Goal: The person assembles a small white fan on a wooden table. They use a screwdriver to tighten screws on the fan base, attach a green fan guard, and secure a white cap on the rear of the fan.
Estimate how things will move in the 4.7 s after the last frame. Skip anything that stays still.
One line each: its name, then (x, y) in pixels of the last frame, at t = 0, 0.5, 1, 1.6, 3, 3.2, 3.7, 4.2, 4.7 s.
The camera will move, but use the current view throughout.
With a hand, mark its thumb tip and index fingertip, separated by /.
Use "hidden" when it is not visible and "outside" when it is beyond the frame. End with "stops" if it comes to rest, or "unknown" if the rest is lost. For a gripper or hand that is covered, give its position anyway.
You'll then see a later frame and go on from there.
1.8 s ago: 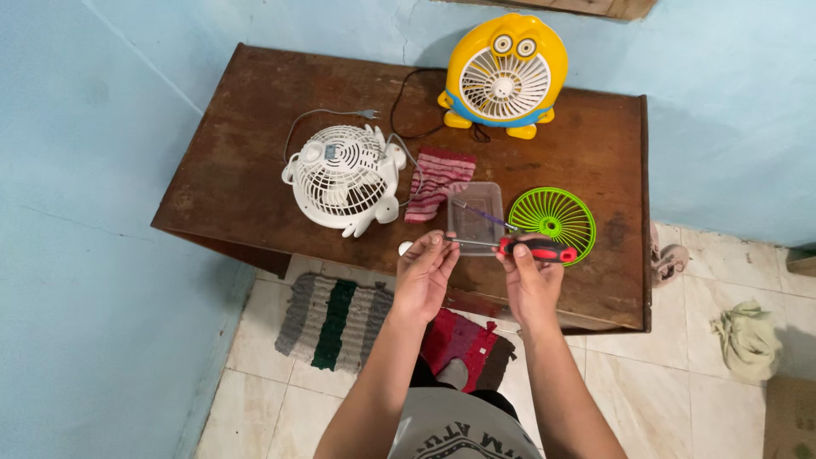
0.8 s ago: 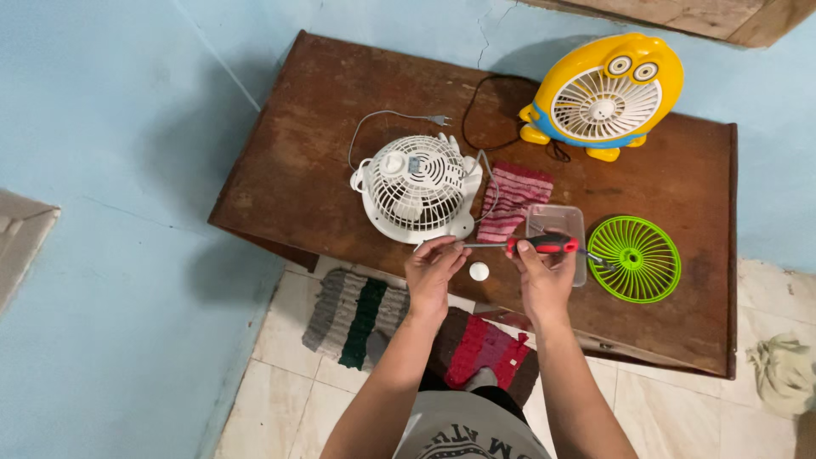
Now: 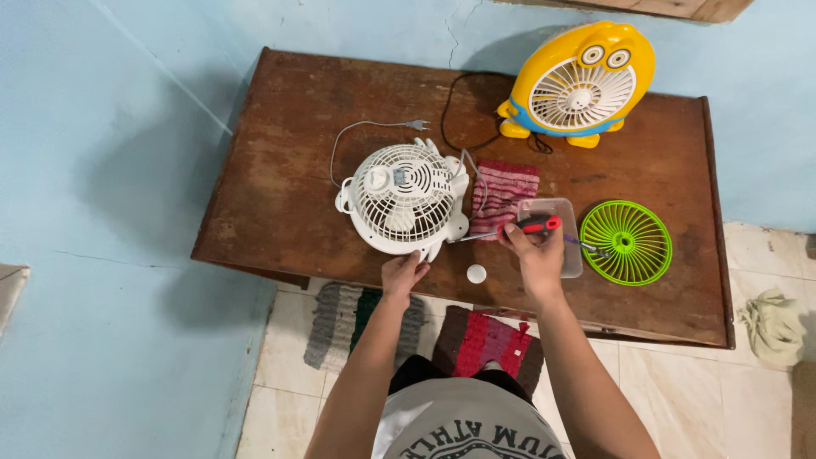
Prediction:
red and black screwdriver: (520, 228) (543, 219) (527, 223) (512, 225) (509, 247) stops
small white fan: (403, 199) (427, 215) (434, 217) stops
left hand: (418, 251)/(423, 253) (474, 254)/(471, 248) (478, 257)/(483, 253) (492, 227)/(495, 215) (519, 259)/(518, 247) (512, 255)/(519, 245) (514, 251)/(518, 240) stops
right hand: (512, 227)/(528, 220) (534, 221)/(553, 209) (516, 229)/(537, 217) (498, 241)/(511, 216) (497, 260)/(507, 242) (501, 263)/(502, 241) (498, 259)/(502, 238) (498, 262)/(503, 239) (496, 258)/(506, 244)

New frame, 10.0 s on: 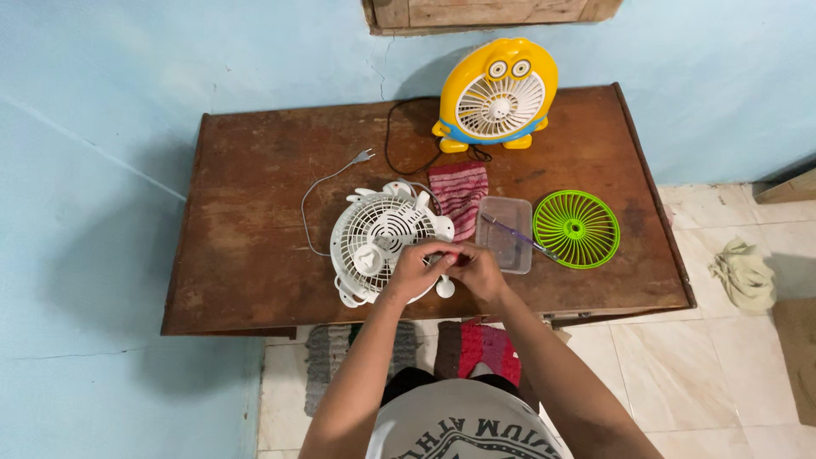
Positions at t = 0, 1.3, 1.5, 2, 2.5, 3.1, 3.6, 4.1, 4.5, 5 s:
red and black screwdriver: (451, 256) (452, 259) (449, 259) (450, 258) (456, 259) (490, 274) (491, 252) (493, 238) stops
small white fan: (385, 244) (385, 244) (385, 244) (385, 244) (385, 244) (385, 244) (385, 244) (379, 239) (378, 240) (371, 220)
left hand: (454, 260)/(458, 250) (452, 262)/(457, 254) (449, 260)/(453, 252) (453, 259)/(454, 249) (460, 256)/(465, 249) (497, 282)/(488, 272) (488, 273)/(482, 259) (347, 297)/(341, 290) (335, 285)/(334, 279) (330, 252)/(330, 260)
right hand: (445, 269)/(444, 252) (443, 267)/(444, 254) (446, 274)/(439, 255) (444, 265)/(450, 252) (448, 267)/(447, 249) (509, 274)/(502, 252) (520, 280)/(517, 267) (423, 278)/(425, 263) (419, 291)/(421, 258) (408, 273)/(414, 250)

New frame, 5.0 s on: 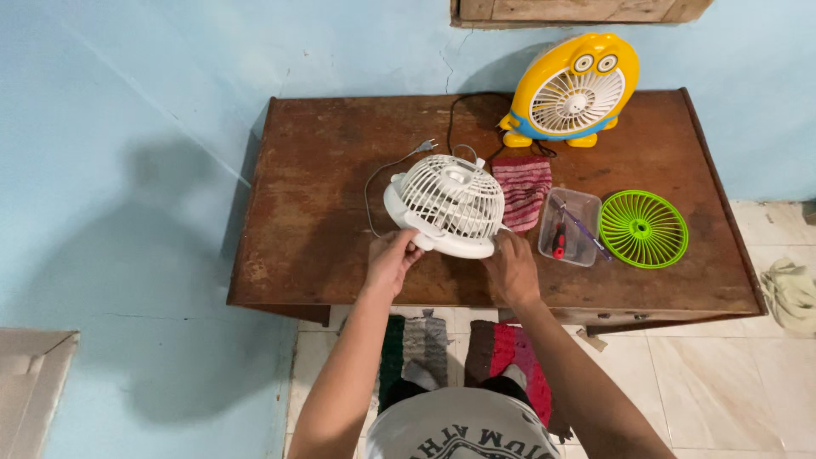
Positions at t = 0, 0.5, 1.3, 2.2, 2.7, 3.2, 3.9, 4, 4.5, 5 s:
small white fan: (447, 204) (459, 191) (472, 184) (460, 218) (455, 221) (464, 217) stops
green fan guard: (643, 229) (643, 229) (643, 229) (643, 229) (643, 229) (643, 229) (685, 233) (710, 218) (707, 224) (578, 253)
left hand: (413, 230)/(412, 238) (408, 195)/(402, 180) (431, 167)/(430, 131) (426, 235)/(412, 201) (514, 231)/(516, 219) (643, 227)/(646, 216) (676, 226)/(673, 217) (706, 226)/(698, 209) (682, 238)/(674, 215) (563, 269)/(552, 251)
right hand: (486, 258)/(497, 234) (495, 240)/(509, 220) (495, 225)/(521, 198) (509, 233)/(515, 200) (590, 237)/(594, 212) (691, 249)/(711, 235) (732, 237)/(726, 227) (752, 242)/(755, 225) (691, 258)/(698, 220) (622, 259)/(619, 232)

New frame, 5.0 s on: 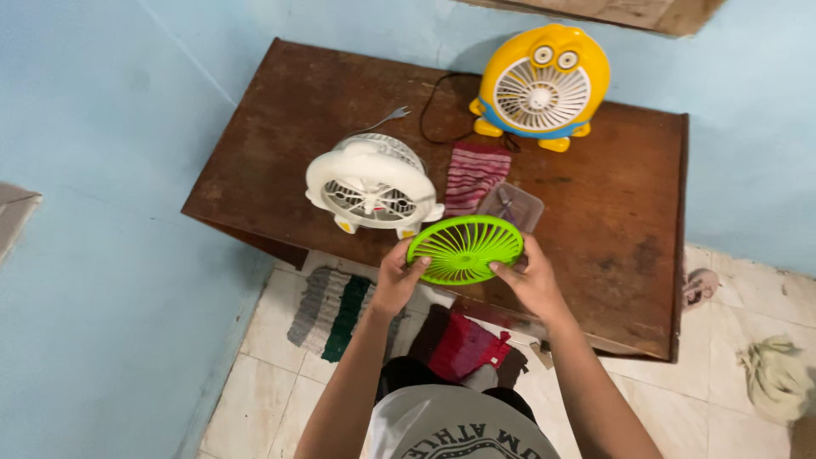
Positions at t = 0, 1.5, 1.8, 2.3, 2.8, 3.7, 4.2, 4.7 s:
green fan guard: (464, 250) (361, 204) (359, 205) (362, 204) (354, 205) (361, 202) stops
left hand: (430, 257)/(430, 239) (322, 206)/(312, 194) (321, 206)/(312, 195) (324, 206)/(313, 196) (334, 209)/(308, 163) (348, 208)/(324, 157) (344, 199)/(323, 155) (326, 174)/(328, 153)
right hand: (494, 264)/(504, 239) (393, 217)/(411, 206) (392, 217)/(410, 206) (394, 217)/(412, 208) (398, 214)/(409, 210) (400, 214)/(413, 207) (373, 220)/(406, 209) (357, 211)/(407, 208)

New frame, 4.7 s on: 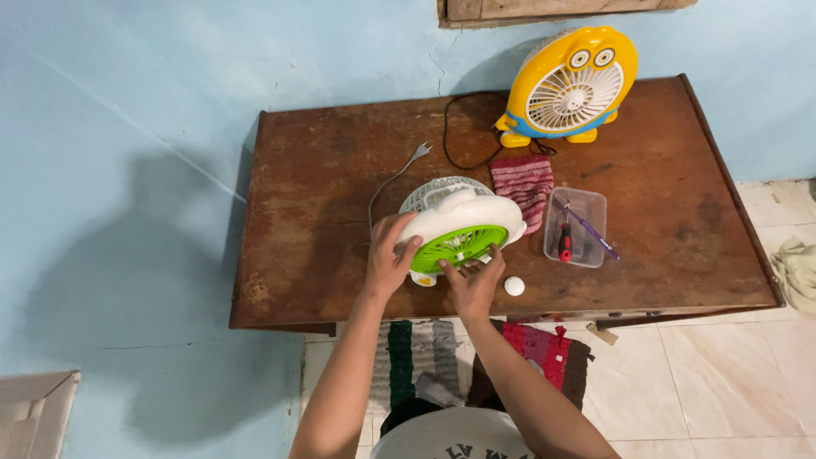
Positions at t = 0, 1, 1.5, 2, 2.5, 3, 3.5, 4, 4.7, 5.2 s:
small round white cap: (514, 286) (513, 284) (513, 283) (567, 283) (547, 273) (592, 209) (639, 176) (651, 185) (630, 222) (583, 237)
purple toothbrush: (589, 228) (589, 228) (589, 228) (589, 228) (589, 228) (578, 227) (651, 204) (657, 209) (646, 234) (601, 259)
left hand: (420, 236)/(413, 214) (420, 268)/(417, 255) (485, 290)/(487, 282) (558, 286)/(549, 271) (534, 274)/(528, 266) (566, 212)/(562, 211) (607, 184)/(608, 167) (619, 194)/(615, 174) (598, 221)/(597, 208) (563, 246)/(551, 226)
right hand: (443, 262)/(492, 242) (486, 282)/(499, 265) (512, 291)/(511, 274) (564, 272)/(547, 267) (573, 267)/(560, 250) (586, 239)/(583, 224) (670, 218)/(659, 213) (679, 222)/(673, 212) (667, 247)/(657, 236) (622, 274)/(608, 270)

